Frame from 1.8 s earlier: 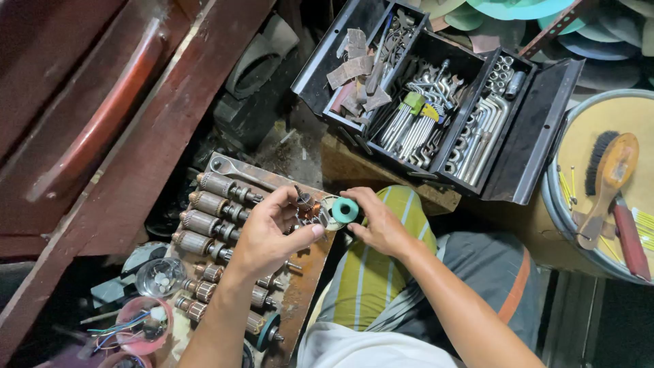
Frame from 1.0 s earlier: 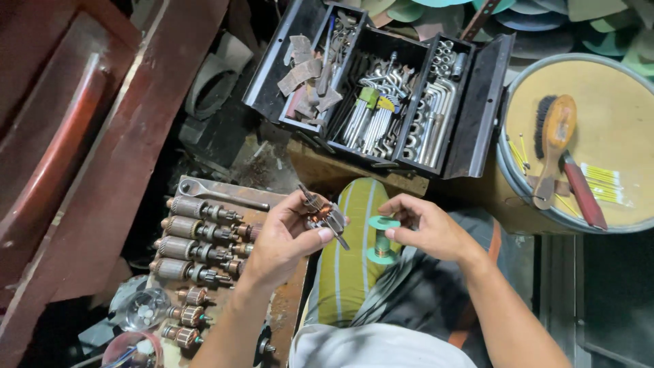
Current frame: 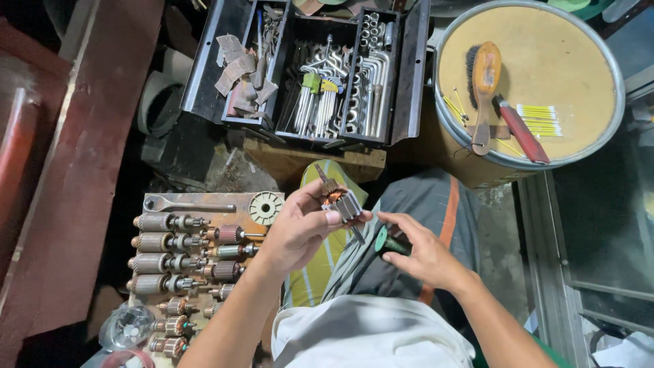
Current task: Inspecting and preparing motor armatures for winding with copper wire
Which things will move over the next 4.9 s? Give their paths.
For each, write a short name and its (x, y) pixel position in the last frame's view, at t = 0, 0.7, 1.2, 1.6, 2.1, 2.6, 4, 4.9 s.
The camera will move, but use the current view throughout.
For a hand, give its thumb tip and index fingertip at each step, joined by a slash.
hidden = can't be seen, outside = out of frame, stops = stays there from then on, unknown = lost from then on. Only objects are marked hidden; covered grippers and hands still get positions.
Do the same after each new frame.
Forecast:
motor armature with copper windings: (341, 202) (291, 165) (302, 179) (314, 185) (304, 185) (286, 182) (307, 172) (326, 170)
green spool of copper wire: (392, 243) (405, 243) (400, 236) (380, 241) (375, 236) (371, 228) (366, 213) (409, 245)
left hand: (335, 218)/(345, 195) (279, 179)/(292, 151) (292, 195)/(307, 164) (305, 200)/(316, 171) (297, 201)/(307, 170) (279, 194)/(289, 168) (298, 181)/(309, 158) (316, 181)/(329, 159)
right hand: (387, 259)/(378, 218) (405, 259)/(401, 236) (398, 249)/(397, 229) (368, 252)/(363, 223) (360, 246)/(364, 212) (369, 233)/(366, 226) (390, 215)/(384, 209) (436, 245)/(422, 243)

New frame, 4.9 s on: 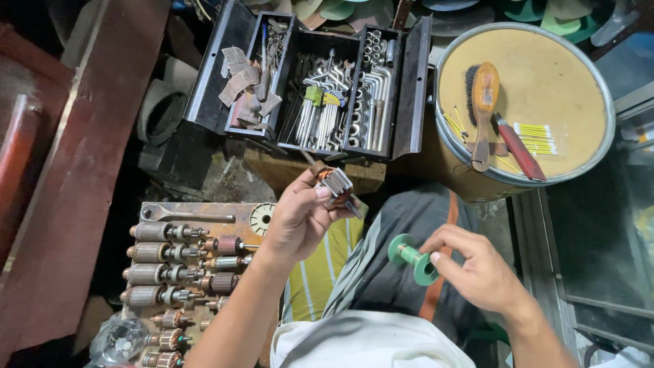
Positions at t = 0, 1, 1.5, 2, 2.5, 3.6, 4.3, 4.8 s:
motor armature with copper windings: (333, 184) (357, 224) (351, 227) (361, 228) (363, 229) (372, 240) (374, 246) (374, 249)
green spool of copper wire: (413, 259) hidden hidden (421, 260) (422, 262) hidden hidden (390, 227)
left hand: (323, 194)/(335, 174) (349, 235)/(360, 210) (335, 235)/(366, 211) (343, 234)/(371, 212) (346, 230)/(374, 218) (367, 233)/(367, 233) (373, 239)/(366, 237) (378, 263)/(370, 237)
right hand: (440, 259)/(426, 256) (386, 270)/(385, 253) (396, 274)/(383, 261) (397, 278)/(388, 261) (392, 279)/(381, 261) (398, 261)/(393, 255) (390, 234)/(385, 236) (392, 244)/(392, 236)

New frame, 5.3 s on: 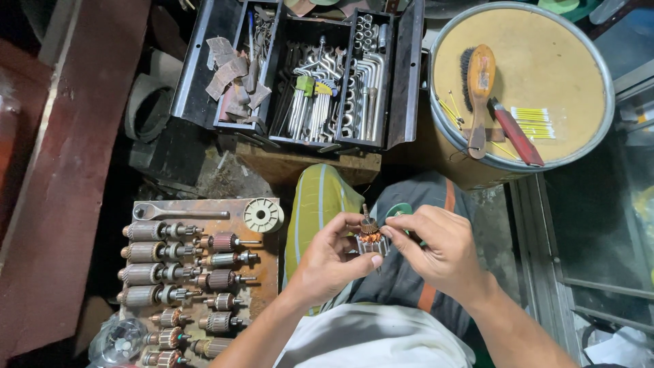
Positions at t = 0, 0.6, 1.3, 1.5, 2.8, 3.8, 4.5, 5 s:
motor armature with copper windings: (371, 240) (368, 235) (367, 241) (366, 241) (358, 244) (357, 240) (354, 231) (358, 226)
green spool of copper wire: (400, 216) (399, 233) (392, 228) (391, 221) (403, 227) (399, 233) hidden hidden
left hand: (374, 262)/(369, 226) (370, 251)/(374, 218) (357, 240)/(375, 220) (357, 238)/(374, 220) (350, 234)/(364, 225) (348, 231)/(362, 219) (339, 217)/(355, 214) (340, 226)/(361, 209)
right hand: (388, 232)/(392, 225) (385, 230)/(388, 227) (379, 241)/(382, 237) (380, 242)/(383, 238) (386, 251)/(378, 244) (386, 255)/(377, 244) (380, 258)/(371, 248) (382, 255)/(375, 245)

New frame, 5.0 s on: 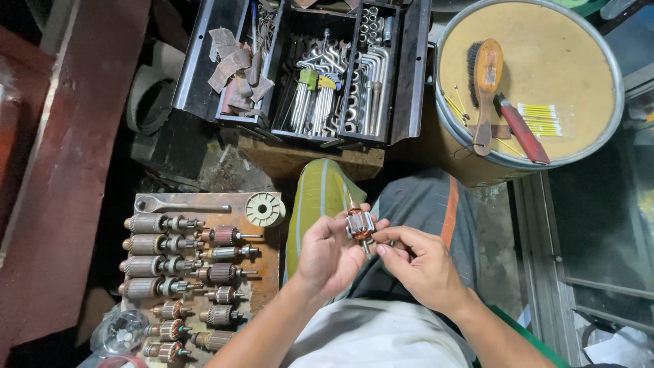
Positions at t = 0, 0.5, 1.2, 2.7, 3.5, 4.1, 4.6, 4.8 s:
motor armature with copper windings: (360, 224) (364, 223) (363, 237) (368, 243) (374, 248) (371, 236) (370, 221) (366, 220)
green spool of copper wire: hidden (396, 259) (402, 222) (404, 216) (406, 237) (391, 259) (386, 223) (385, 232)
left hand: (342, 223)/(363, 207) (353, 219)/(360, 217) (356, 214)/(357, 225) (370, 236)/(369, 229) (381, 269)/(373, 230) (371, 244)/(378, 225) (370, 229)/(383, 212) (364, 224)/(378, 201)
right hand: (384, 253)/(377, 243) (388, 247)/(380, 233) (386, 249)/(383, 243) (385, 241)/(384, 232) (395, 244)/(397, 239) (388, 242)/(390, 238) (401, 240)/(405, 227) (378, 259)/(380, 203)

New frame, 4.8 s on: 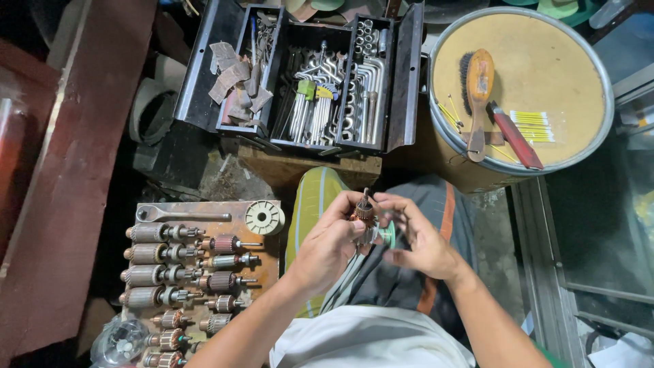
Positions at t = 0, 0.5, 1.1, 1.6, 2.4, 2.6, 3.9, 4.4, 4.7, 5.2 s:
motor armature with copper windings: (364, 223) (341, 212) (278, 178) (270, 167) (272, 172) (278, 180) (239, 153) (243, 163) (237, 138) (283, 123)
green spool of copper wire: (384, 235) (384, 230) (385, 225) (420, 241) (441, 206) (443, 199) (434, 195) (440, 189) (419, 207) (464, 244)
left hand: (362, 227)/(375, 204) (327, 207)/(348, 186) (262, 176)/(278, 154) (252, 166)/(266, 148) (257, 170)/(271, 150) (262, 176)/(279, 156) (218, 154)/(239, 131) (217, 162)/(245, 137) (214, 136)/(237, 114) (275, 114)/(280, 103)
right hand: (377, 262)/(379, 207) (342, 269)/(349, 214) (379, 245)/(378, 229) (420, 259)/(414, 238) (458, 197)/(440, 210) (464, 196)/(451, 199) (463, 193)/(445, 199) (466, 185)/(449, 198) (421, 227)/(424, 207) (491, 257)/(471, 230)

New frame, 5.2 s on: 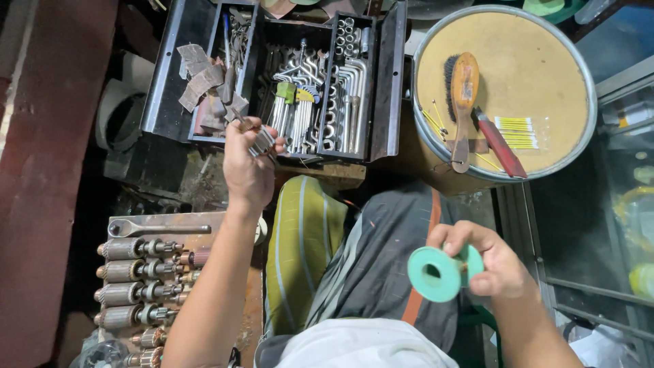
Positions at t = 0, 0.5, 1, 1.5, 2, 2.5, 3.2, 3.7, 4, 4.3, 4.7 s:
motor armature with copper windings: (260, 141) (273, 180) (291, 193) (240, 191) (268, 198) (258, 202) (270, 203) (287, 208) (291, 204) (291, 209) (286, 209)
green spool of copper wire: (446, 271) (513, 178) (421, 190) (402, 209) (372, 227) (380, 226) (374, 219) (368, 238) (367, 252) (382, 240) (373, 216)
left hand: (250, 132)/(256, 120) (264, 174)/(268, 164) (279, 187)/(290, 171) (209, 193)/(241, 158) (234, 195)/(277, 159) (222, 200)/(265, 162) (244, 201)/(274, 173) (266, 203)/(291, 183) (273, 203)/(296, 185) (273, 204)/(296, 186) (266, 205)/(289, 185)
right hand: (472, 285)/(452, 255) (531, 209)/(527, 175) (411, 209)/(432, 186) (410, 208)/(411, 208) (386, 240)/(365, 220) (390, 215)/(388, 212) (398, 223)/(395, 223) (416, 242)/(413, 239) (426, 246)/(423, 243) (448, 266)/(448, 260) (437, 285)/(434, 282)

